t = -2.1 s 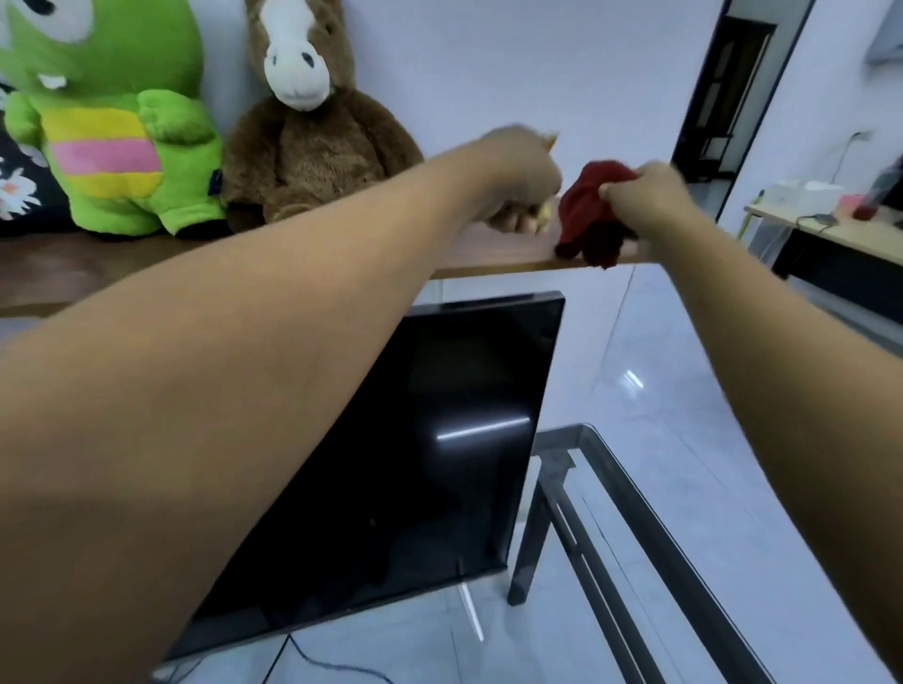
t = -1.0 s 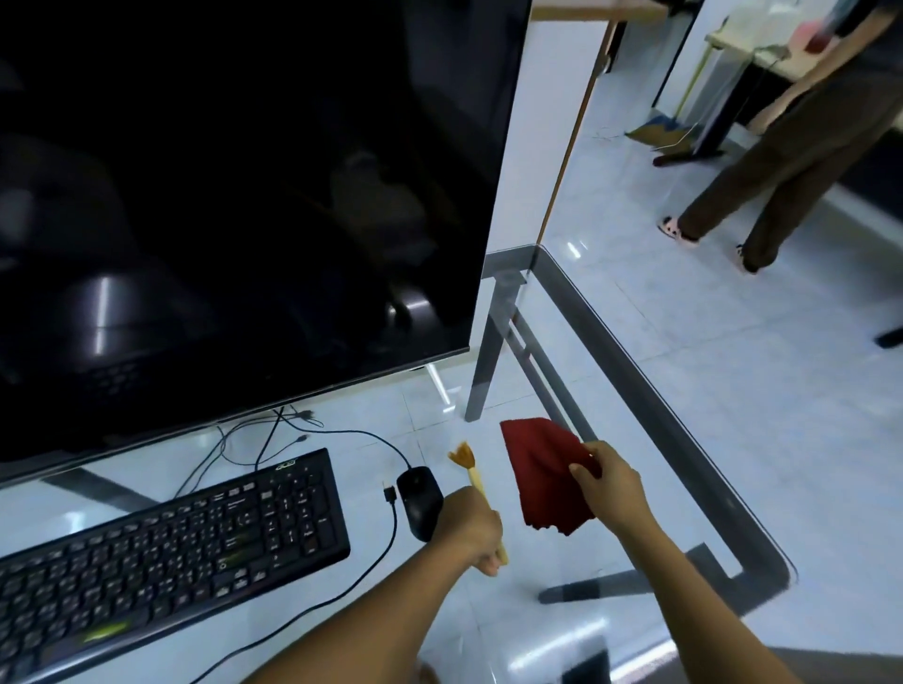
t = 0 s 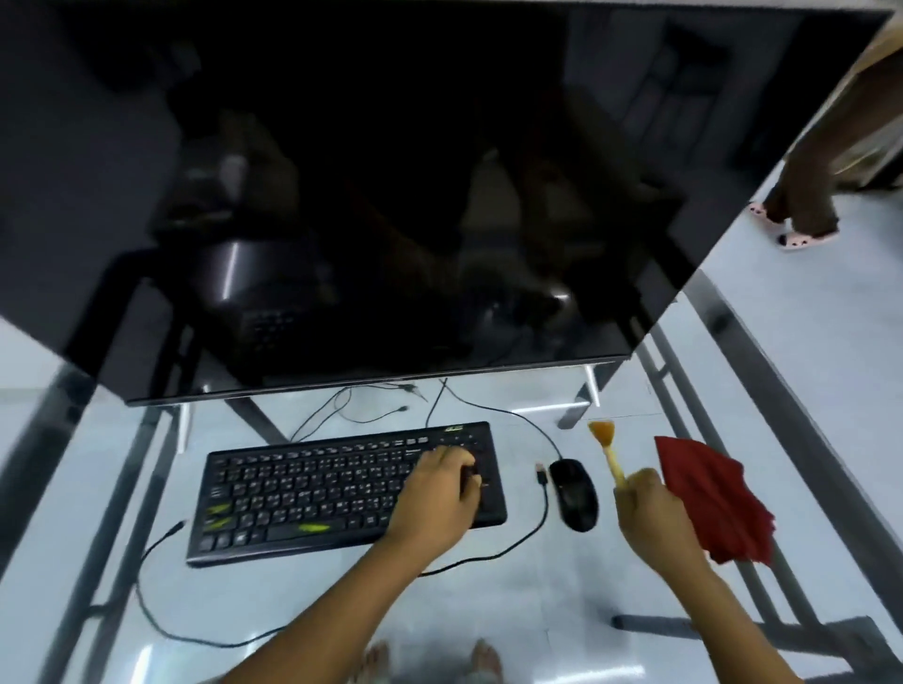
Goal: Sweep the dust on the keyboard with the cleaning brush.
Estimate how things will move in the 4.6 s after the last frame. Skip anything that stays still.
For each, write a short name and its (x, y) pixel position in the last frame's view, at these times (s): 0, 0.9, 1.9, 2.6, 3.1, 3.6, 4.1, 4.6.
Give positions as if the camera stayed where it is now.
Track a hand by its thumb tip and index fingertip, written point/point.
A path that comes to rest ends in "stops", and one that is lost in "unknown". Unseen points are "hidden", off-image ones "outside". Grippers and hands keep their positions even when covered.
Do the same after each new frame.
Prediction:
small yellow cleaning brush: (618, 472) (237, 491) (229, 480) (177, 444) (234, 471) (225, 482) (265, 440) (314, 462)
left hand: (475, 471)/(473, 460) (182, 497)/(186, 461) (144, 489)/(178, 466) (139, 488)/(166, 460) (133, 492)/(168, 466) (153, 493)/(167, 461) (167, 495)/(171, 464) (249, 519)/(244, 463)
right hand: (622, 488)/(632, 501) (253, 469)/(244, 477) (224, 466)/(231, 475) (170, 440)/(172, 449) (241, 459)/(233, 467) (227, 469)/(221, 474) (264, 439)/(258, 442) (314, 456)/(306, 463)

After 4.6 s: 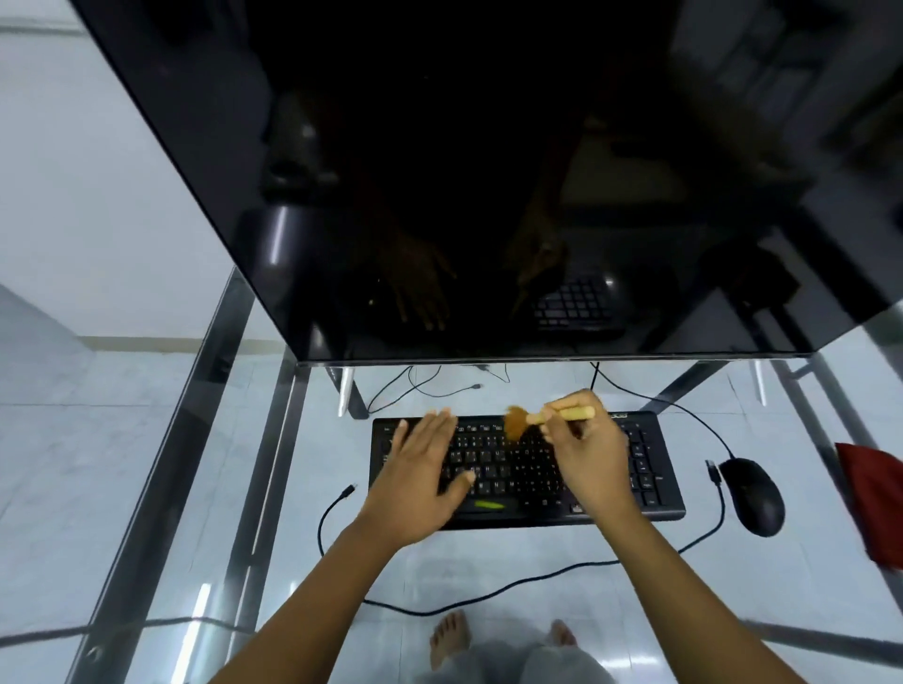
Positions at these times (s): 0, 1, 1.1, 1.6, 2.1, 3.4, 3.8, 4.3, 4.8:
small yellow cleaning brush: (547, 417) (579, 465) (584, 468) (603, 417) (669, 420) (709, 453) (701, 414) (713, 418) (708, 436)
left hand: (471, 464)/(454, 408) (474, 430)/(465, 396) (471, 429)/(461, 397) (526, 451)/(515, 402) (565, 458)/(550, 401) (587, 497)/(565, 400) stops
right hand: (544, 411)/(543, 417) (587, 451)/(585, 455) (587, 457)/(589, 465) (607, 406)/(611, 412) (673, 411)/(673, 419) (712, 450)/(709, 452) (707, 419)/(707, 413) (714, 418)/(713, 417) (721, 436)/(714, 437)

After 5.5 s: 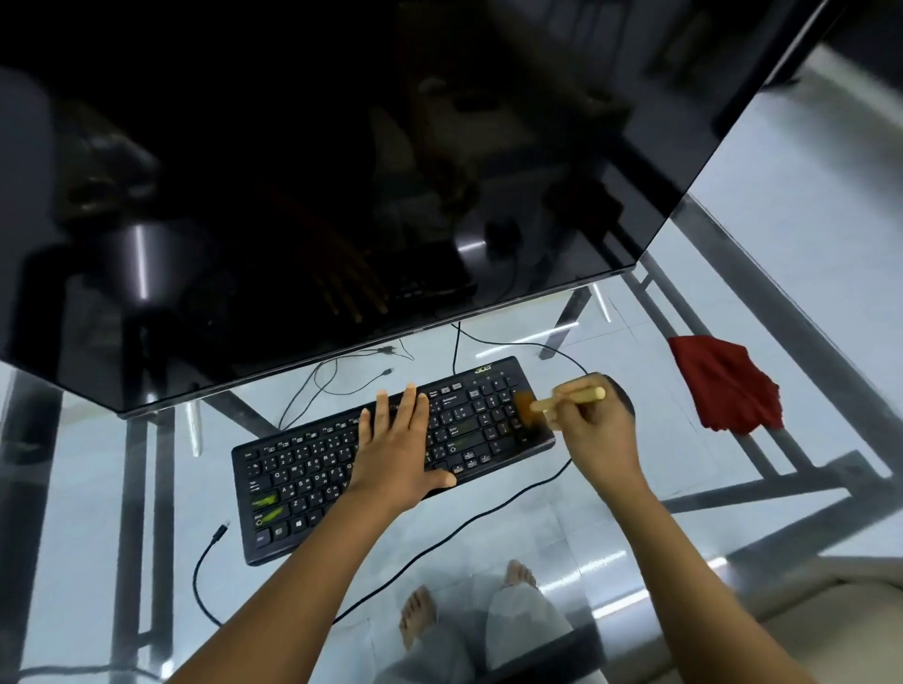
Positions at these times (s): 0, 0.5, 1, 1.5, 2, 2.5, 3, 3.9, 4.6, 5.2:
small yellow cleaning brush: (557, 402) (528, 449) (577, 386) (544, 346) (527, 353) (574, 389) (564, 384) (445, 420) (421, 390) (349, 416)
left hand: (456, 468)/(421, 385) (463, 467)/(428, 383) (462, 465)/(427, 380) (467, 464)/(432, 378) (465, 465)/(431, 380) (460, 462)/(424, 377) (465, 464)/(430, 379) (355, 436)/(341, 410) (265, 482)/(249, 447) (253, 481)/(242, 444)
right hand: (563, 399)/(558, 399) (528, 436)/(530, 437) (580, 375)/(576, 382) (540, 347)/(534, 347) (525, 348)/(522, 353) (574, 381)/(570, 385) (567, 370)/(563, 382) (455, 403)/(449, 406) (426, 387)/(416, 389) (354, 404)/(351, 412)

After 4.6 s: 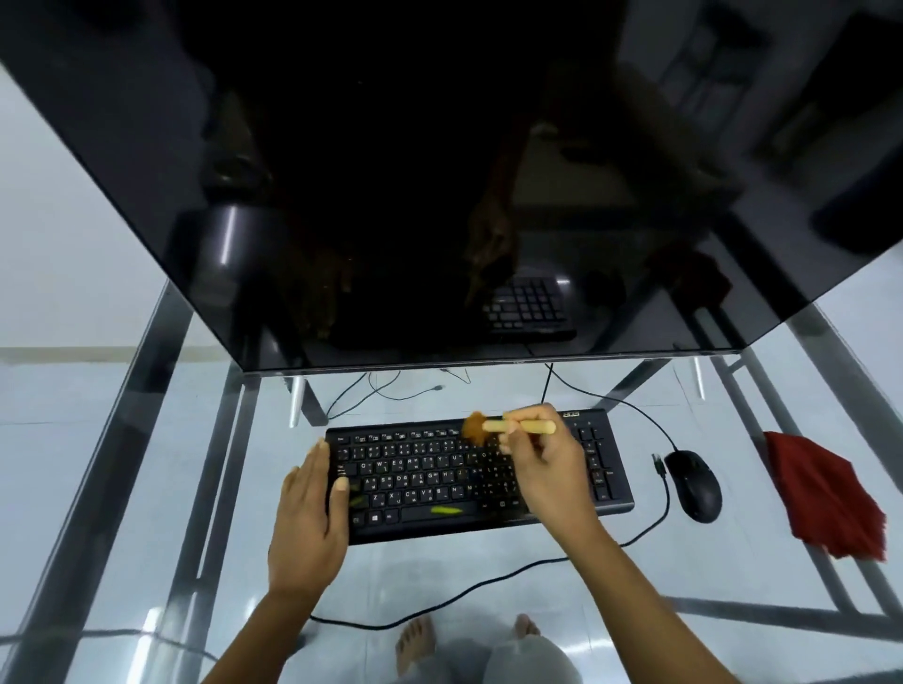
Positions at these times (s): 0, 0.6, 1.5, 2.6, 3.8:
small yellow cleaning brush: (508, 426) (433, 434) (335, 438) (369, 518) (378, 434)
left hand: (338, 479)/(325, 441) (329, 475)/(321, 436) (317, 483)/(293, 443) (308, 484)/(296, 446) (319, 486)/(304, 443)
right hand: (512, 424)/(505, 424) (441, 424)/(436, 432) (338, 429)/(334, 436) (363, 525)/(357, 529) (385, 425)/(380, 432)

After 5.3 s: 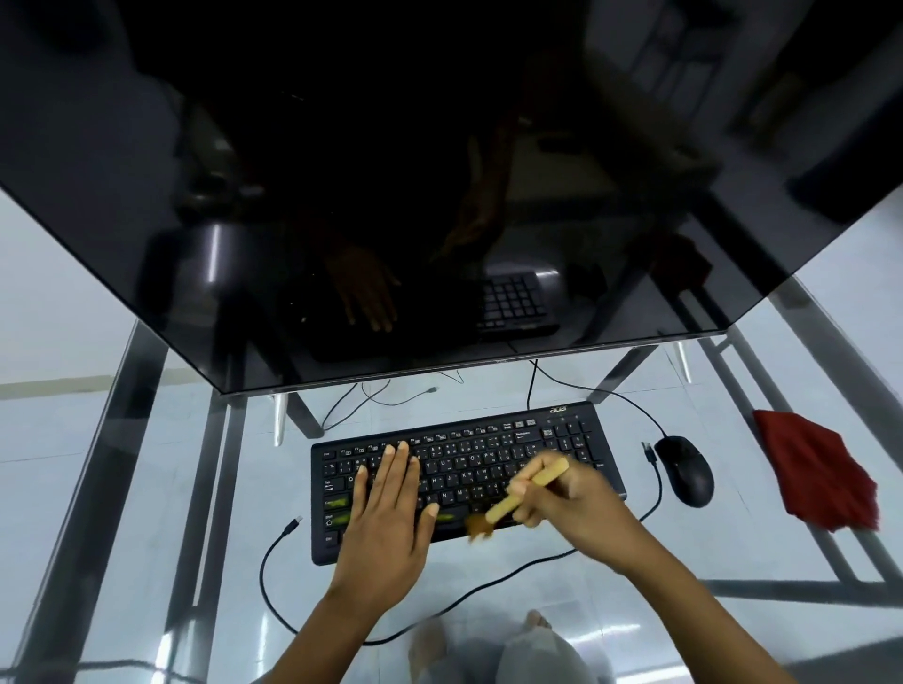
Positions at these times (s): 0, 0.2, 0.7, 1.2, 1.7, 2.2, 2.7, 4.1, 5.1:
small yellow cleaning brush: (518, 496) (533, 439) (470, 418) (505, 435) (497, 435) (424, 439) (477, 436) (636, 443) (717, 445)
left hand: (433, 501)/(414, 457) (430, 508)/(410, 462) (428, 509)/(406, 464) (466, 524)/(417, 462) (457, 521)/(392, 461) (441, 527)/(377, 465) (450, 503)/(400, 450) (526, 502)/(474, 436) (703, 438)/(677, 389)
right hand: (516, 487)/(517, 494) (533, 434)/(528, 437) (468, 414)/(462, 418) (512, 427)/(510, 432) (503, 418)/(503, 424) (427, 424)/(423, 430) (482, 419)/(482, 426) (644, 440)/(644, 440) (741, 462)/(753, 455)

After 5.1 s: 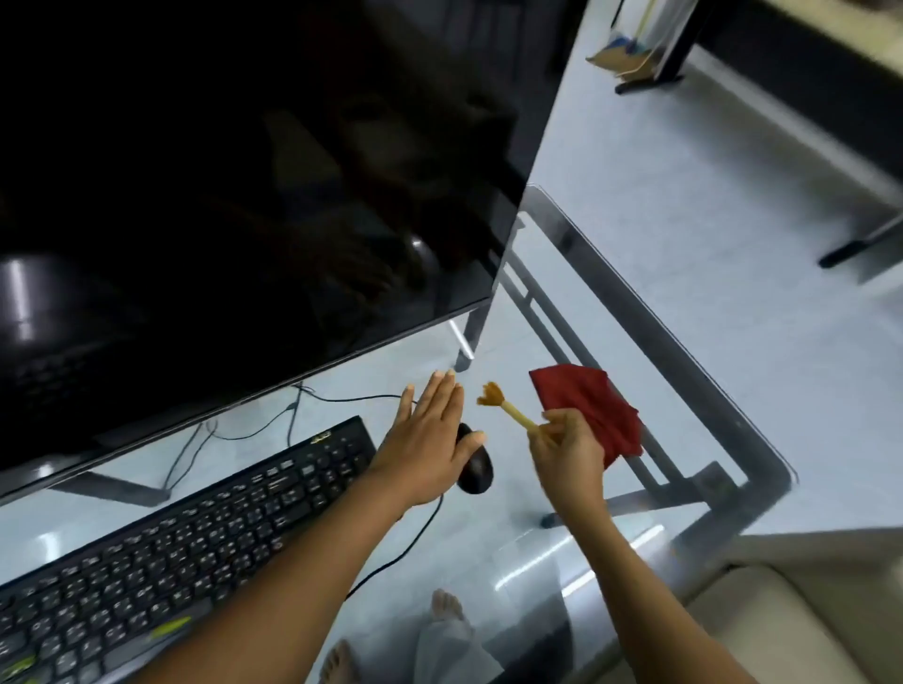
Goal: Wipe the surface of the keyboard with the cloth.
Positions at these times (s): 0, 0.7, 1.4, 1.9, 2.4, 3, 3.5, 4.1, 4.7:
small yellow cleaning brush: (519, 417) (561, 431) stops
dark red cloth: (593, 409) (636, 401) (368, 474) (299, 519) (360, 451) (327, 487) (374, 468) (384, 471) (411, 471)
left hand: (480, 427)/(459, 377) (537, 406)/(503, 363) (312, 564)/(243, 469) (275, 593)/(206, 487) (278, 587)/(212, 479) (280, 588)/(209, 479) (282, 587)/(217, 476) (287, 578)/(219, 471) (285, 590)/(218, 482)
right hand: (533, 433)/(543, 423) (598, 397)/(592, 379) (332, 482)/(324, 458) (275, 554)/(254, 523) (343, 439)/(337, 413) (305, 524)/(296, 498) (354, 475)/(349, 451) (368, 479)/(359, 457) (398, 477)/(395, 457)

